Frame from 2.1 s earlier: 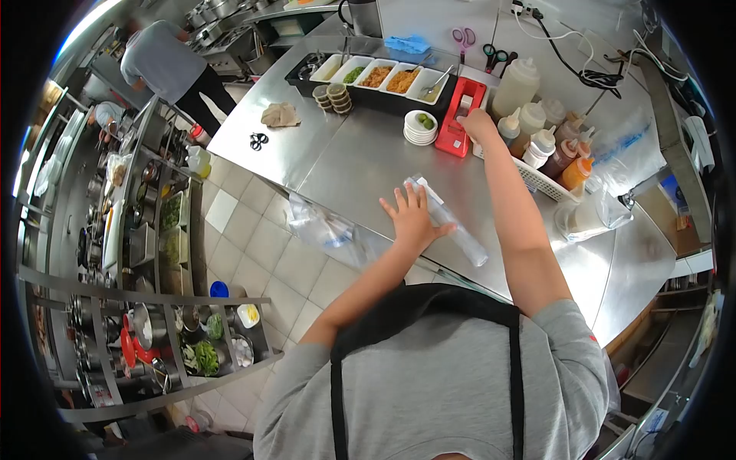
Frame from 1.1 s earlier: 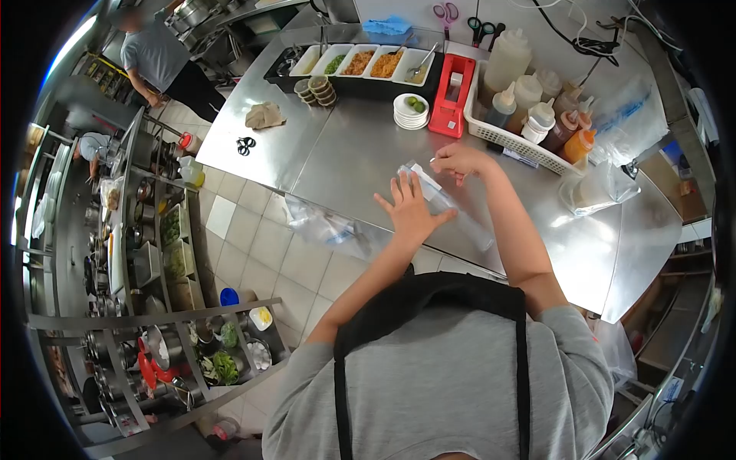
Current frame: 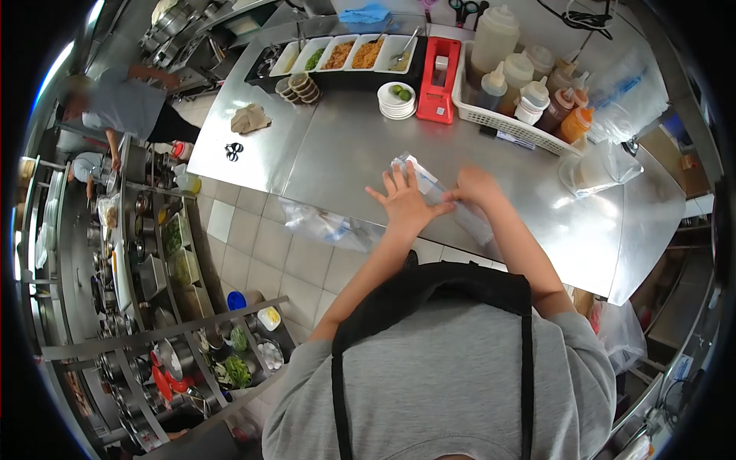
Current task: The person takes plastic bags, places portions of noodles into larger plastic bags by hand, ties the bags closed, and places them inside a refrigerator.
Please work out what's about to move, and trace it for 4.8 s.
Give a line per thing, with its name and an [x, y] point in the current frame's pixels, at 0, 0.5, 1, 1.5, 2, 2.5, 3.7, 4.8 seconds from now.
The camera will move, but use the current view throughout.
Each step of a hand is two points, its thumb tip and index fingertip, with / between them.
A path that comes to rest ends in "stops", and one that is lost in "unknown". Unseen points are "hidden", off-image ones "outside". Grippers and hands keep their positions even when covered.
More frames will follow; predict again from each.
folded clear plastic strip with label: [446, 200] [495, 233] [608, 362] [648, 366] [678, 335] [699, 302] hidden hidden
left hand: [452, 209]/[406, 163] [497, 255]/[502, 209] [617, 364]/[617, 365] [678, 340]/[674, 347] [691, 322]/[686, 330] [708, 289]/[706, 296] unknown
right hand: [447, 199]/[460, 187] [507, 260]/[512, 265] [597, 366]/[591, 369] [628, 381]/[624, 379] [675, 333]/[674, 327] [696, 300]/[693, 300] unknown

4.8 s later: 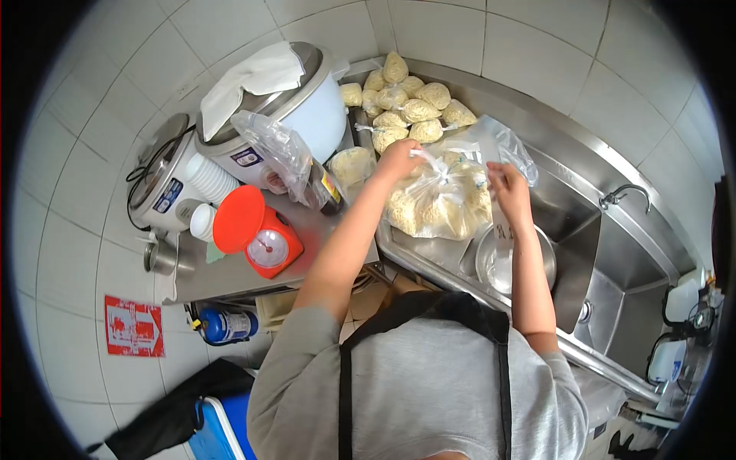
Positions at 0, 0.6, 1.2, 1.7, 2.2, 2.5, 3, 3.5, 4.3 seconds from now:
folded clear plastic strip with label: [499, 213] [444, 176] [414, 177] [435, 192] [452, 204] [449, 189] [445, 177] [455, 201] [443, 202]
large knotted bag of noodle portions: [437, 201] [432, 203] [442, 193] [439, 185] [439, 189] [439, 190] [439, 191] [433, 189] [433, 195]
left hand: [419, 158]/[420, 156] [422, 146]/[424, 157] [398, 187]/[396, 184] [442, 194]/[443, 200] [442, 195]/[443, 192] [443, 194]/[443, 191] [446, 187]/[443, 181] [446, 190]/[448, 179] [412, 167]/[414, 164]
right hand: [491, 175]/[488, 167] [437, 168]/[436, 153] [427, 188]/[420, 171] [442, 213]/[428, 207] [453, 190]/[453, 189] [448, 182]/[449, 184] [450, 190]/[449, 185] [456, 184]/[457, 171] [450, 210]/[451, 189]

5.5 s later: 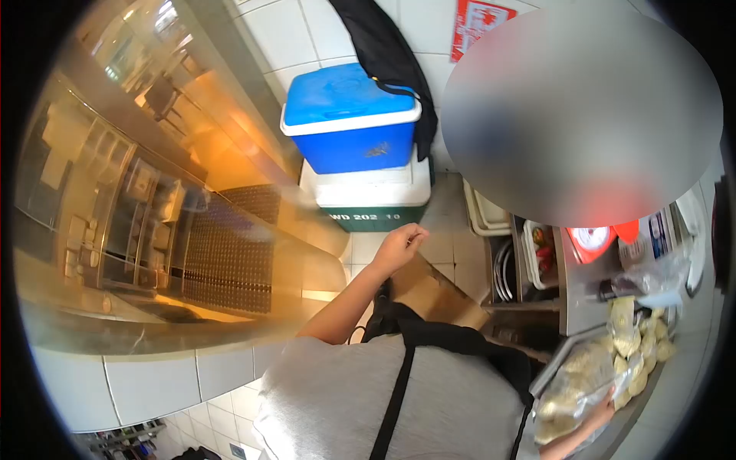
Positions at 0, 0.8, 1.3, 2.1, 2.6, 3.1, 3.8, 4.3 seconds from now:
folded clear plastic strip with label: hidden [406, 100] [309, 45] [324, 64] [309, 52] stops
large knotted bag of noodle portions: [575, 389] [395, 151] [318, 86] [323, 84] [333, 80] stops
large clear plastic bag: [582, 431] [582, 431] [582, 431] [582, 431] [582, 431] [582, 431] [578, 433] [554, 412]
left hand: [422, 237]/[424, 234] [318, 184]/[318, 185] [318, 214]/[316, 217] [346, 221]/[342, 229] [358, 178]/[352, 182] [418, 221]/[417, 217] [548, 331]/[548, 323] [600, 413]/[604, 408]
right hand: [615, 386]/[603, 400] [411, 118]/[421, 129] [309, 51]/[322, 59] [318, 52]/[321, 57] [405, 89]/[407, 90] [518, 285]/[521, 289] [614, 404]/[612, 407] [608, 416]/[609, 417]

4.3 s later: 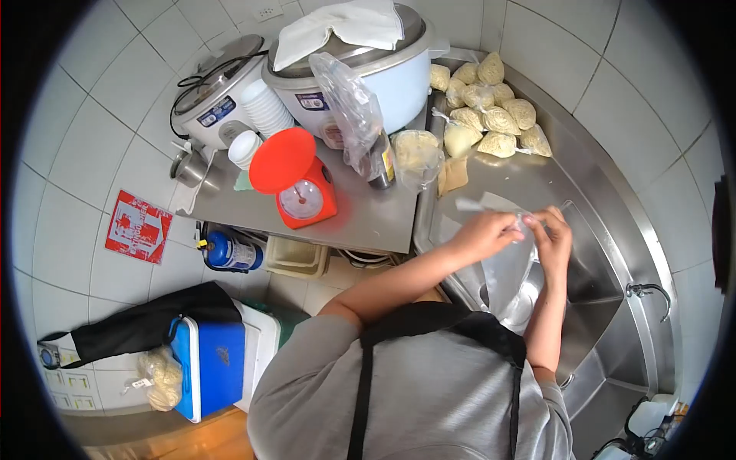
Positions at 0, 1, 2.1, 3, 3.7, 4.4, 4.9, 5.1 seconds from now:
large clear plastic bag: [512, 253] [502, 242] [547, 208] [500, 174] [525, 197] [509, 179] [489, 146] [499, 129]
small bag of noodles: [499, 120] [499, 120] [499, 120] [496, 112] [539, 225] [505, 199] hidden hidden
small bag of noodles: [520, 113] [520, 113] [520, 113] [520, 113] [520, 113] [520, 113] [517, 121] [511, 130]
left hand: [516, 235]/[513, 223] [505, 218]/[506, 225] [486, 163]/[487, 169] [429, 224]/[424, 201] [516, 209]/[517, 172] [449, 223]/[467, 198] [439, 199]/[458, 179] [439, 161]/[449, 138]
right hand: [526, 221]/[530, 216] [513, 233]/[512, 237] [593, 256]/[610, 247] [489, 126]/[493, 106] [546, 220]/[547, 202] [547, 160]/[545, 145] [502, 135]/[506, 127] [525, 130]/[518, 113]

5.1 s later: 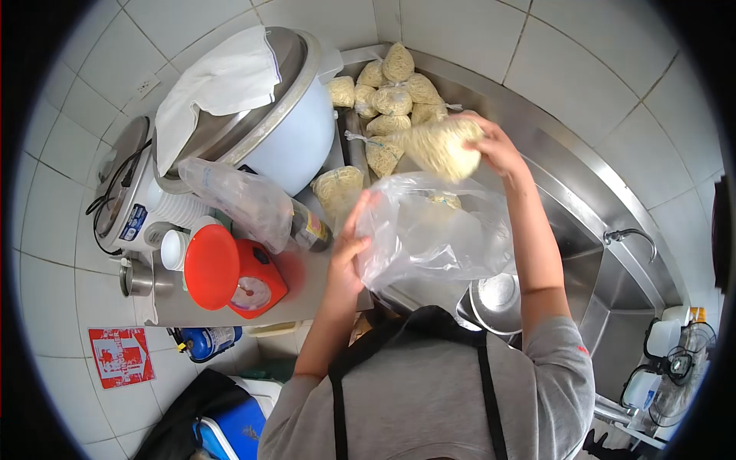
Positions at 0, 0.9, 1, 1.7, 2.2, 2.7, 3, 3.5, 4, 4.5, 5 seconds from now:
large clear plastic bag: [435, 232] [443, 235] [435, 236] [435, 228] [431, 218] [432, 234] [432, 219] [413, 232] [429, 220] [416, 214] [420, 208]
small bag of noodles: hidden [458, 206] [458, 204] [457, 190] [454, 185] [448, 196] [450, 184] hidden hidden hidden [429, 175]
small bag of noodles: [443, 147] [434, 229] [435, 225] [433, 220] [431, 215] [431, 226] [444, 216] hidden hidden hidden hidden
small bag of noodles: [431, 149] [431, 149] [438, 148] [405, 211] [399, 207] [398, 212] [408, 207] [397, 210] hidden hidden hidden
small bag of noodles: [473, 126] [473, 126] [473, 126] [472, 124] [476, 116] [408, 248] [421, 243] [399, 241] hidden hidden hidden
small bag of noodles: [383, 156] [383, 156] [383, 156] [383, 156] [383, 156] [383, 156] [383, 156] [382, 149] [431, 215] [419, 204] [410, 201]
small bag of noodles: [398, 63] [398, 63] [398, 63] [398, 63] [398, 63] [398, 63] [398, 63] [398, 63] [398, 63] [394, 61] [420, 96]
left hand: [369, 243]/[372, 193] [392, 271]/[395, 213] [384, 269]/[386, 212] [377, 262]/[378, 195] [367, 254]/[362, 191] [369, 258]/[364, 196] [387, 253]/[381, 195] [366, 264]/[361, 209] [384, 253]/[378, 198] [365, 258]/[357, 206] [370, 239]/[356, 187]
right hand: [461, 147]/[446, 125] [439, 150]/[451, 135] [429, 160]/[439, 137] [469, 108]/[467, 95] [485, 117]/[491, 108] [495, 209]/[506, 188] [500, 175]/[500, 164] [380, 158]/[380, 131] [447, 222]/[428, 190] [384, 66]/[394, 39] [438, 94]/[423, 65]

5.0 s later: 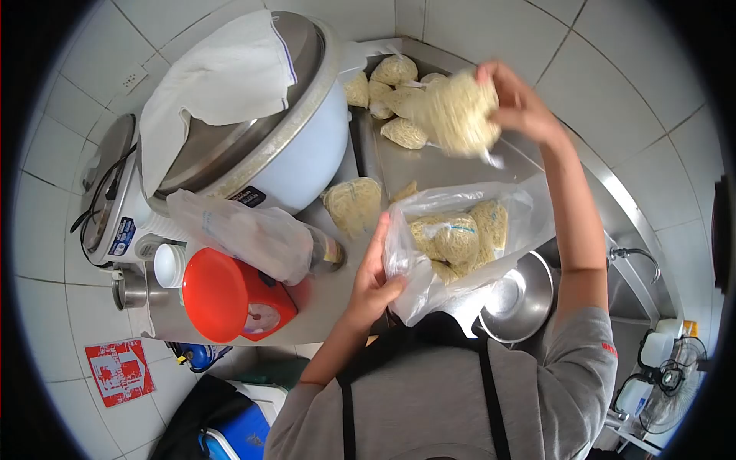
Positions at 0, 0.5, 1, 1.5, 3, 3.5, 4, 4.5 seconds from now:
large clear plastic bag: [460, 247] [466, 256] [454, 256] [469, 258] [460, 252] [459, 251] [477, 253] [453, 249]
small bag of noodles: [449, 238] [454, 240] [451, 239] [462, 243] [451, 229] [450, 229] hidden hidden
small bag of noodles: [462, 113] [481, 293] [476, 288] [484, 293] [480, 282] [480, 282] [483, 290] [478, 283]
small bag of noodles: [405, 102] [405, 102] [417, 97] [488, 220] [499, 222] [497, 222] [502, 216] hidden
small bag of noodles: [444, 92] [444, 92] [444, 92] [444, 92] [436, 266] [438, 266] hidden hidden
small bag of noodles: [448, 120] [448, 120] [448, 120] [448, 120] [446, 114] [469, 118] [444, 238] [427, 222]
left hand: [404, 281]/[385, 216] [416, 292]/[398, 226] [402, 288]/[382, 222] [405, 287]/[386, 220] [401, 287]/[389, 222] [401, 281]/[388, 215] [422, 288]/[416, 219] [406, 287]/[401, 228]
right hand: [491, 118]/[476, 81] [456, 160]/[446, 161] [436, 104]/[424, 86] [487, 247]/[482, 218] [445, 120]/[437, 95] [482, 124]/[470, 104] [445, 251]/[428, 219] [369, 96]/[375, 86]

